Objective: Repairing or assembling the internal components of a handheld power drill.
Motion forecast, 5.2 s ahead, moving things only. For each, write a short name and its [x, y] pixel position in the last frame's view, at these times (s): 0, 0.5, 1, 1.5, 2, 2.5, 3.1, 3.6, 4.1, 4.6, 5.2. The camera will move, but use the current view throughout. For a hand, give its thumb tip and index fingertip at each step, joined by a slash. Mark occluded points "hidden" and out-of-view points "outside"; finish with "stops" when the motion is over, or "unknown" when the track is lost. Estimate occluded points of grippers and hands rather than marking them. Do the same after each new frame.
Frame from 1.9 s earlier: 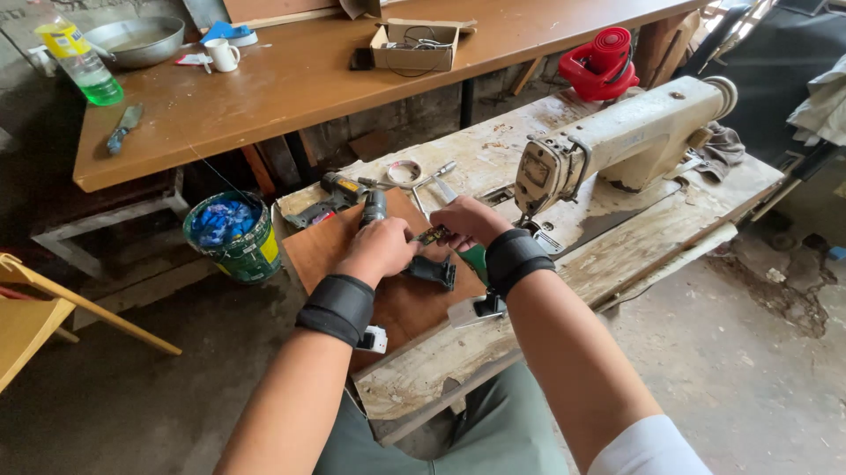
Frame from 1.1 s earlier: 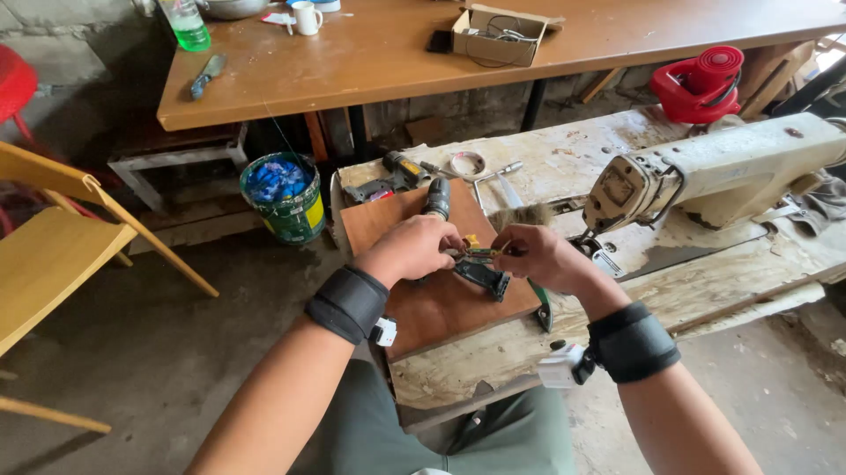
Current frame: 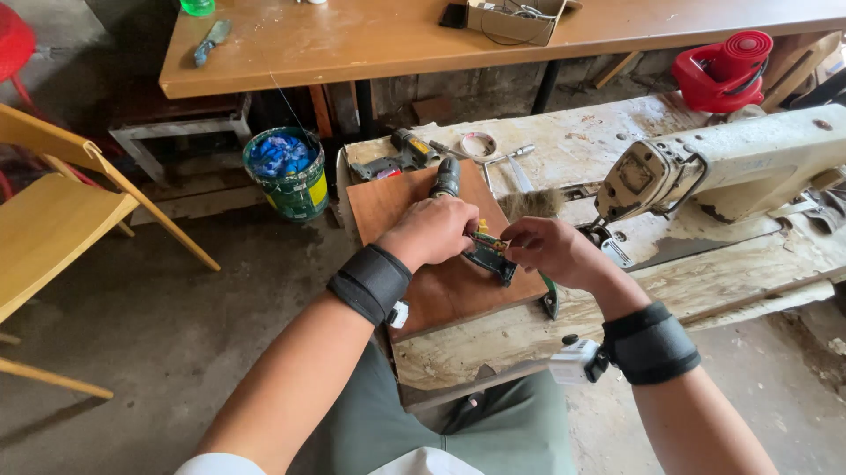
right hand: [507, 252]/[502, 245] [506, 257]/[503, 247] [498, 255]/[508, 249] [501, 257]/[510, 251] [502, 258]/[510, 252] [500, 256]/[507, 253] [493, 259]/[505, 257] [487, 255]/[499, 248] [482, 254]/[491, 245] [485, 256]/[494, 249] [481, 250]/[491, 250]

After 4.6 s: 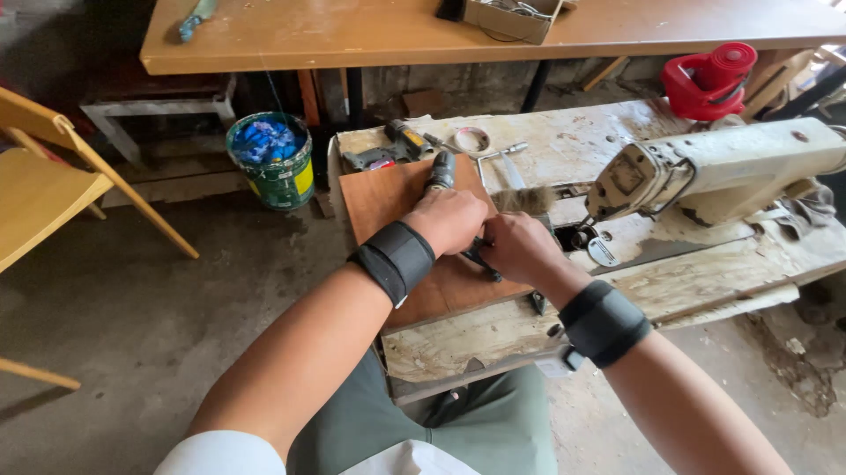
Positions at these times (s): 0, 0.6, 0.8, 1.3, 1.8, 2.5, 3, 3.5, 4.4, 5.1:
opened cordless drill: [449, 222] [449, 227] [450, 226] [444, 218] [446, 193] [433, 194] [438, 191] stops
wired trigger switch and circuit board assembly: [480, 241] [477, 244] [475, 243] [475, 243] [477, 205] [462, 207] [466, 213] stops
left hand: [466, 225]/[468, 224] [472, 226]/[471, 222] [469, 232]/[471, 222] [463, 233]/[463, 233] [467, 207]/[468, 213] [456, 222]/[455, 217] [458, 220]/[456, 214] [465, 223]/[463, 213] [472, 222]/[465, 215] [472, 224]/[464, 212]
right hand: [483, 249]/[492, 243] [479, 244]/[489, 244] [477, 245]/[485, 242] [477, 247]/[483, 248] [486, 219]/[492, 218] [476, 223]/[484, 219] [478, 230]/[481, 224] [476, 238]/[484, 236] [480, 237]/[490, 237] [483, 233]/[488, 232]

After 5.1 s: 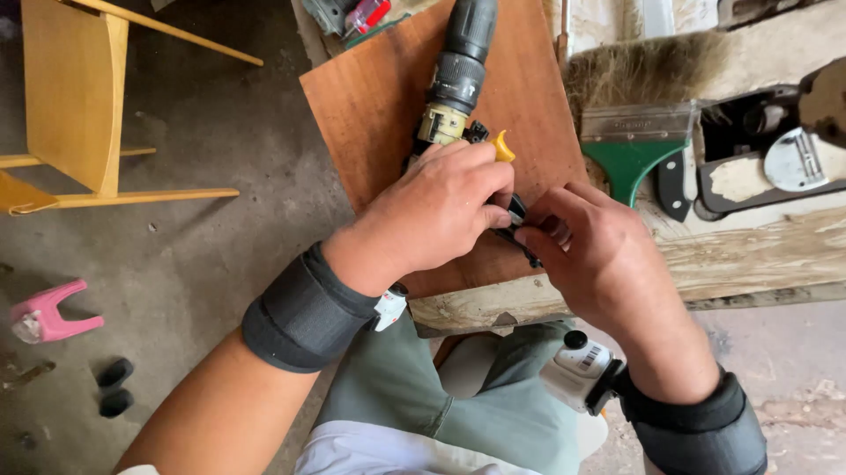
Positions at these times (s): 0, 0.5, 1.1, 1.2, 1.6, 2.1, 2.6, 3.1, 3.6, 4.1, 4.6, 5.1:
opened cordless drill: [453, 148] [463, 150] [461, 149] [458, 145] [453, 140] [447, 121] [439, 120] [464, 121] [463, 118] [453, 127] [469, 150] [452, 145]
wired trigger switch and circuit board assembly: [510, 198] [507, 206] [501, 200] [502, 202] [497, 194] [498, 186] [489, 166] [512, 161] [509, 158] [495, 167] [518, 196] [500, 202]
left hand: [507, 218]/[493, 201] [498, 187]/[486, 177] [480, 206]/[480, 190] [480, 209]/[482, 191] [491, 210]/[482, 186] [489, 210]/[476, 178] [477, 183]/[478, 162] [495, 166]/[498, 164] [497, 173]/[504, 170] [488, 190]/[496, 171] [518, 210]/[519, 179] [507, 210]/[495, 186]
right hand: [523, 237]/[535, 226] [529, 228]/[538, 218] [521, 230]/[532, 227] [516, 233]/[528, 218] [510, 216]/[521, 214] [511, 212]/[518, 206] [498, 212]/[508, 196] [522, 204]/[532, 186] [524, 203]/[527, 182] [514, 211]/[512, 190] [522, 233]/[541, 212] [510, 228]/[519, 214]

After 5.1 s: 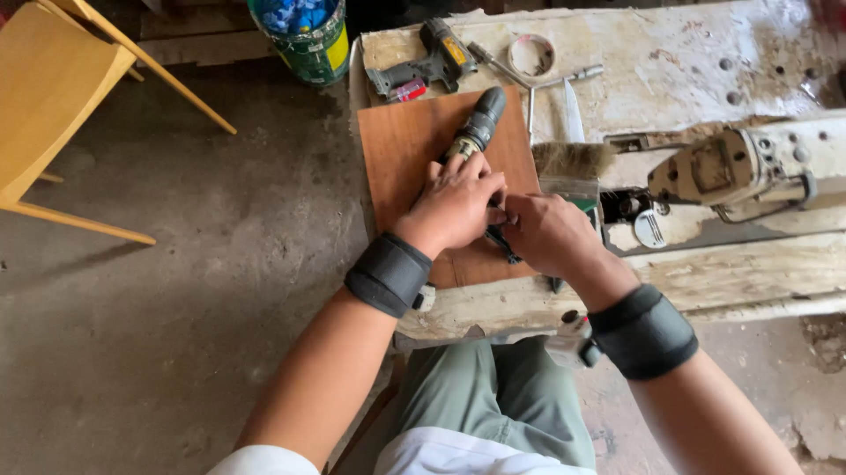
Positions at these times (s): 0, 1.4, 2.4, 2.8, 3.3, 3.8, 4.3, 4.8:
opened cordless drill: [472, 172] [478, 176] [484, 186] [476, 179] [481, 192] [480, 180] [478, 175] [463, 178]
wired trigger switch and circuit board assembly: [500, 208] [503, 221] [497, 225] [491, 215] [495, 231] [495, 216] [508, 205] [501, 202]
left hand: [500, 218]/[496, 200] [495, 212]/[502, 201] [462, 175]/[483, 133] [463, 193]/[448, 167] [457, 195]/[448, 176] [465, 199]/[451, 180] [459, 190]/[451, 177] [448, 192]/[441, 165]
right hand: [507, 224]/[510, 218] [508, 231]/[515, 221] [504, 235]/[510, 232] [498, 250]/[515, 238] [523, 214]/[533, 217] [500, 247]/[513, 241] [532, 205]/[524, 199] [521, 224]/[521, 208]

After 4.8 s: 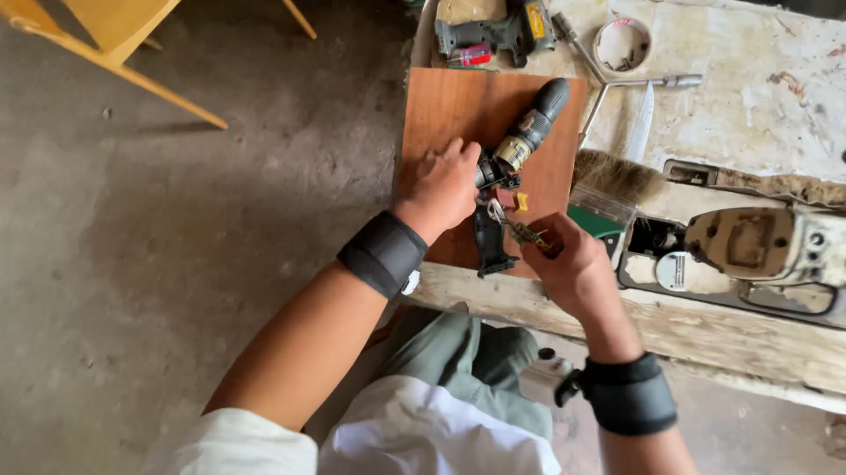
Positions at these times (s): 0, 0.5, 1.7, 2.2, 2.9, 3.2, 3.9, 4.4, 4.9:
opened cordless drill: [493, 174] [513, 167] [524, 176] stops
wired trigger switch and circuit board assembly: [514, 218] [529, 212] [565, 173] [559, 153] [586, 146] [601, 132] [574, 139] [566, 133] [560, 148]
left hand: [476, 184]/[475, 156] [498, 183]/[502, 148] [545, 144]/[536, 136] [542, 156]/[547, 145] [561, 126]/[541, 132] [584, 113]/[569, 119] [584, 109]/[574, 111] [564, 114]/[564, 107] [580, 123]/[545, 145]
right hand: [527, 245]/[535, 227] [554, 227]/[550, 226] [565, 205]/[581, 188] [535, 168]/[555, 144] [609, 156]/[608, 144] [604, 151]/[612, 113] [567, 152]/[588, 123] [571, 155]/[575, 153] [554, 159]/[562, 150]

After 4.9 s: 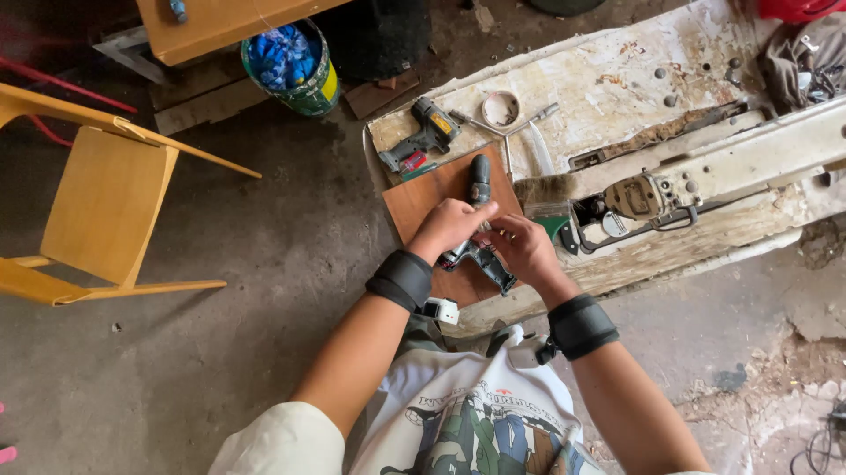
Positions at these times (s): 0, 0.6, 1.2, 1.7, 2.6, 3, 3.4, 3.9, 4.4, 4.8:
wired trigger switch and circuit board assembly: [486, 227] [481, 216] [478, 215] [474, 210] [484, 206] [476, 213] [479, 212] [482, 207] [475, 214] [474, 210]
left hand: [489, 209]/[477, 223] [482, 208]/[470, 209] [478, 204]/[471, 206] [482, 208]/[468, 206] [494, 214]/[480, 207] [484, 201]/[464, 203] [480, 191]/[468, 195] [493, 214]/[476, 209] [475, 195]/[457, 203] [476, 201]/[467, 205]
right hand: [488, 237]/[488, 228] [489, 216]/[482, 216] [483, 231]/[480, 213] [481, 226]/[479, 216] [475, 224]/[476, 199] [488, 224]/[488, 217] [501, 259]/[493, 251] [470, 224]/[474, 204] [484, 230]/[483, 227] [482, 223]/[486, 205]

